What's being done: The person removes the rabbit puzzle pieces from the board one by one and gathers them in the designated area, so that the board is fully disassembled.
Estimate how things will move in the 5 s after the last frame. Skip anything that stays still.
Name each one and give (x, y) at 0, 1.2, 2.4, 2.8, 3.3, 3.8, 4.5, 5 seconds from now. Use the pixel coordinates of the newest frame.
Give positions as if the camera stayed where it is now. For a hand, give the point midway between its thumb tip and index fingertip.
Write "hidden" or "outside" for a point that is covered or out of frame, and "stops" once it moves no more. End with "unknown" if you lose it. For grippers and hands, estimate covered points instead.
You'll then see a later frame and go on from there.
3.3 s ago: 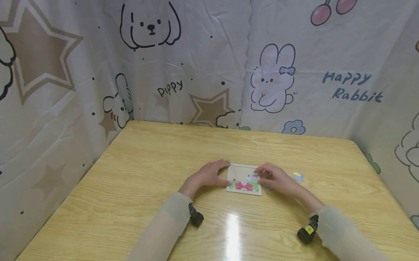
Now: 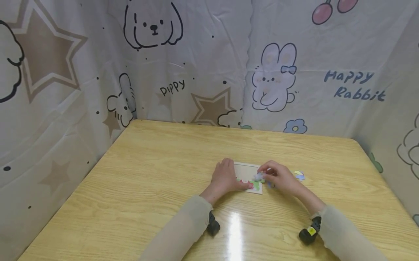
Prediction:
pale blue puzzle piece: (259, 177) (298, 185) (302, 187) stops
left hand: (241, 174) (241, 173) (238, 172) (232, 172) unknown
right hand: (259, 172) (296, 179) (298, 183) (298, 183) (284, 178) (254, 177) (235, 179) (236, 179)

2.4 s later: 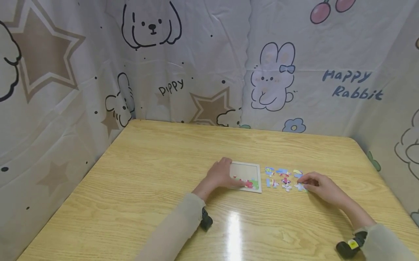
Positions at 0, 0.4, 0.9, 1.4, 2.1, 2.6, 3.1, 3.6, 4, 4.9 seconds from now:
green corner puzzle piece with red tab: (233, 182) (233, 182) (233, 182) (233, 182) (234, 182) (234, 181) (234, 181) (239, 181) (251, 184) (271, 194)
right hand: (297, 182) (297, 182) (283, 177) (253, 176) (235, 179) (235, 178) (234, 175) (240, 175) (252, 178) (273, 187)

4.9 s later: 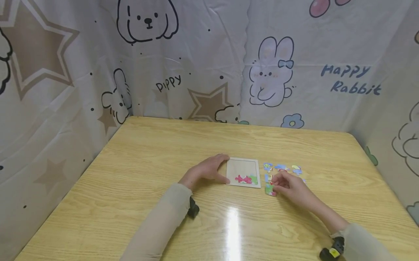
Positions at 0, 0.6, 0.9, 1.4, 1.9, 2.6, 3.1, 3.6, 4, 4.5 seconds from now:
red puzzle piece: (243, 179) (243, 179) (243, 179) (243, 179) (243, 179) (241, 179) (241, 179) (247, 179) (255, 181) (271, 186)
right hand: (271, 183) (271, 187) (270, 187) (261, 182) (243, 176) (241, 176) (241, 176) (247, 176) (257, 179) (271, 182)

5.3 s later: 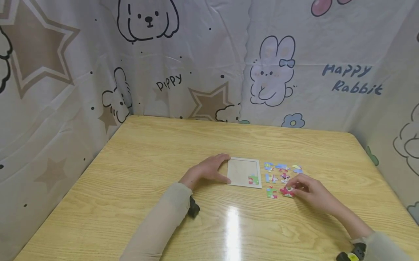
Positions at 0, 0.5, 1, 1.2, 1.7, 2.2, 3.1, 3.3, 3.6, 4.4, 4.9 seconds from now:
green and pink corner puzzle piece: (253, 180) (253, 180) (253, 180) (253, 180) (253, 180) (253, 179) (256, 180) (261, 181) (270, 184) (292, 190) (303, 195)
right hand: (287, 187) (286, 189) (279, 185) (269, 182) (253, 177) (251, 177) (258, 175) (263, 176) (271, 179) (291, 185) (302, 189)

